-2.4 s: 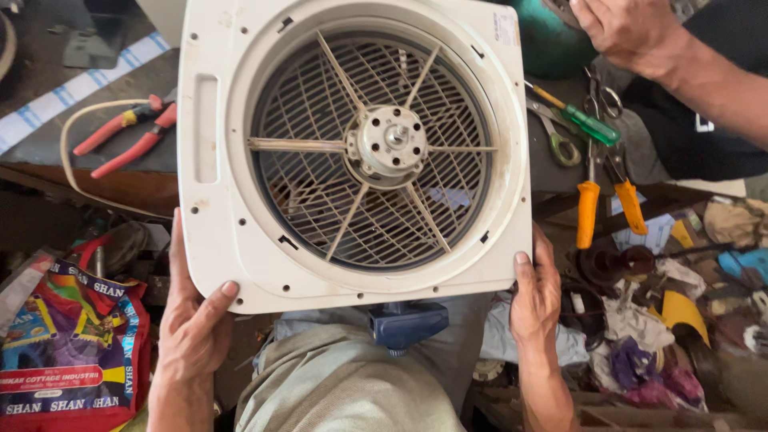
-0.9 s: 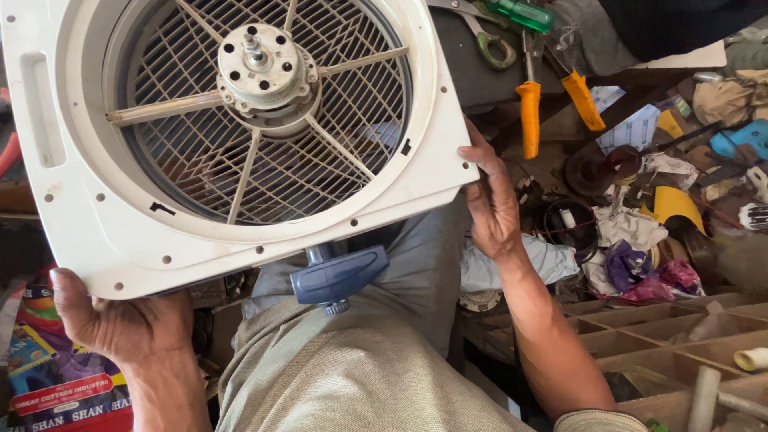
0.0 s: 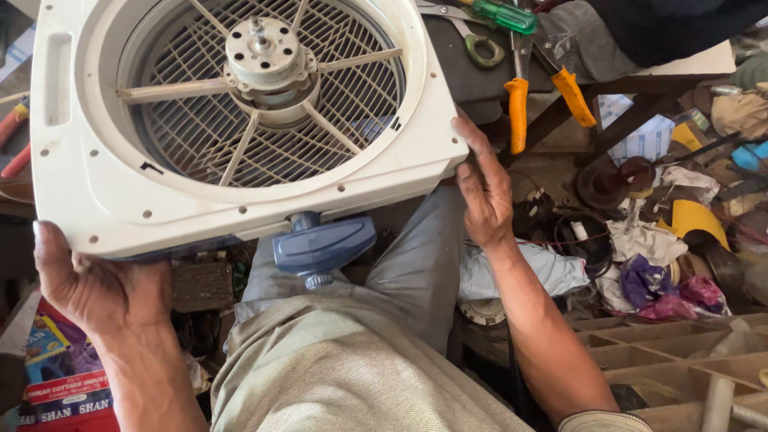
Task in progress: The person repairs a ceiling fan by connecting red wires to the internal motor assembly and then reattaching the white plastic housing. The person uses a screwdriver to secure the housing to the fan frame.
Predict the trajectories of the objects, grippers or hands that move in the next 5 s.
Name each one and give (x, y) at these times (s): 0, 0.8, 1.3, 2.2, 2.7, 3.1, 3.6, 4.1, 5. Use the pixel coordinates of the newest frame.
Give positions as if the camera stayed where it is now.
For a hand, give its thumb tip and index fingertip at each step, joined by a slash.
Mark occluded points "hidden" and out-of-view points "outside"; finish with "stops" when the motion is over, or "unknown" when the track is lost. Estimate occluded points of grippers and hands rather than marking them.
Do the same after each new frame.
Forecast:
white and blue box fan housing with motor: (258, 72) (267, 57) (262, 34) (263, 29) (272, 25) (276, 25) (281, 29) (287, 26) (299, 30)
left hand: (44, 231)/(73, 172) outside/(13, 83) outside (13, 143)/(3, 62) (25, 150)/(5, 63) (21, 153)/(8, 65) (29, 149)/(14, 80) (30, 155)/(32, 94) (48, 157)/(39, 101)
right hand: (462, 167)/(456, 122) (499, 82)/(497, 38) (507, 59)/outside (506, 62)/(510, 15) (511, 61)/(516, 17) (515, 65)/(522, 20) (516, 67)/(522, 23) (513, 67)/(517, 28) (480, 114)/(510, 26)

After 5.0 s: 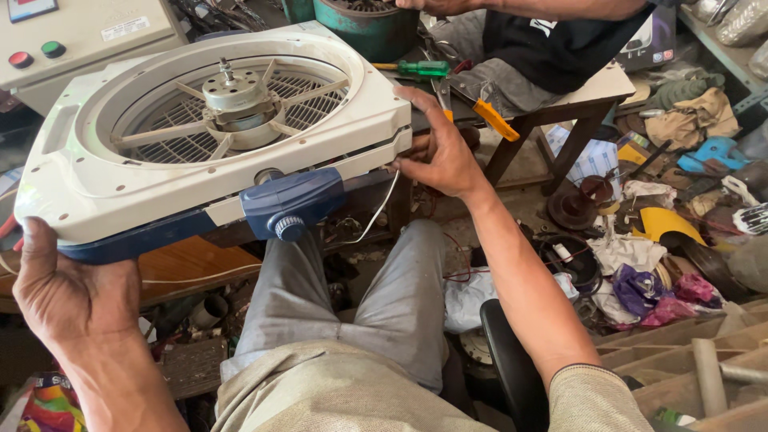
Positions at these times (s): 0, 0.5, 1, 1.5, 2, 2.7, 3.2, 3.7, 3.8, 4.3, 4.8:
white and blue box fan housing with motor: (230, 115) (238, 119) (240, 123) (223, 125) (206, 132) (230, 152) (253, 170) (240, 177) (230, 184) (218, 186) (229, 185)
green-handled screwdriver: (406, 68) (406, 68) (406, 68) (406, 68) (406, 68) (406, 68) (406, 68) (405, 78) (413, 74) (483, 176) (425, 164)
left hand: (31, 223)/(35, 188) (39, 228)/(47, 184) (71, 232)/(52, 183) (84, 258)/(84, 210) (96, 286)/(100, 242) (123, 320)/(132, 287) (145, 315)/(145, 288) (145, 314)/(143, 289) (147, 311)/(145, 287) (153, 312)/(154, 290) (156, 313)/(157, 291)
right hand: (400, 162)/(401, 93) (392, 161)/(397, 102) (392, 168)/(398, 113) (382, 183)/(391, 142) (368, 196)/(376, 161) (384, 199)/(383, 166) (413, 160)/(413, 128) (421, 83)/(430, 67) (429, 77)/(444, 63) (537, 147)/(513, 160) (455, 196)/(437, 163)

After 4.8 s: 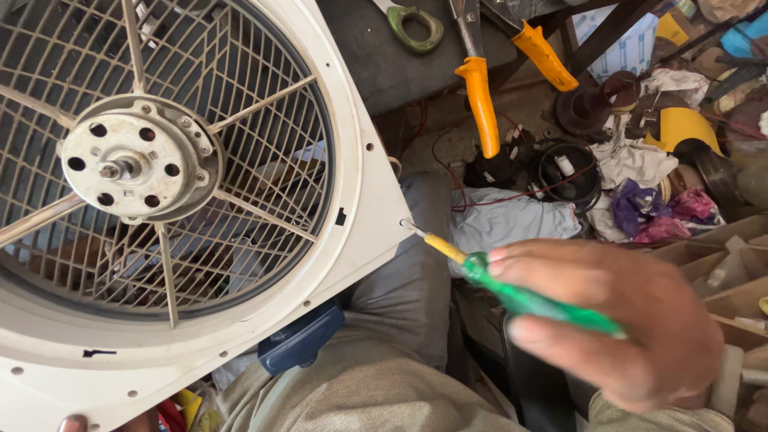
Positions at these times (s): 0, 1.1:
white and blue box fan housing with motor: (130, 162) (151, 162)
green-handled screwdriver: (492, 275) (459, 279)
right hand: (538, 326)/(529, 311) (464, 316)/(460, 271)

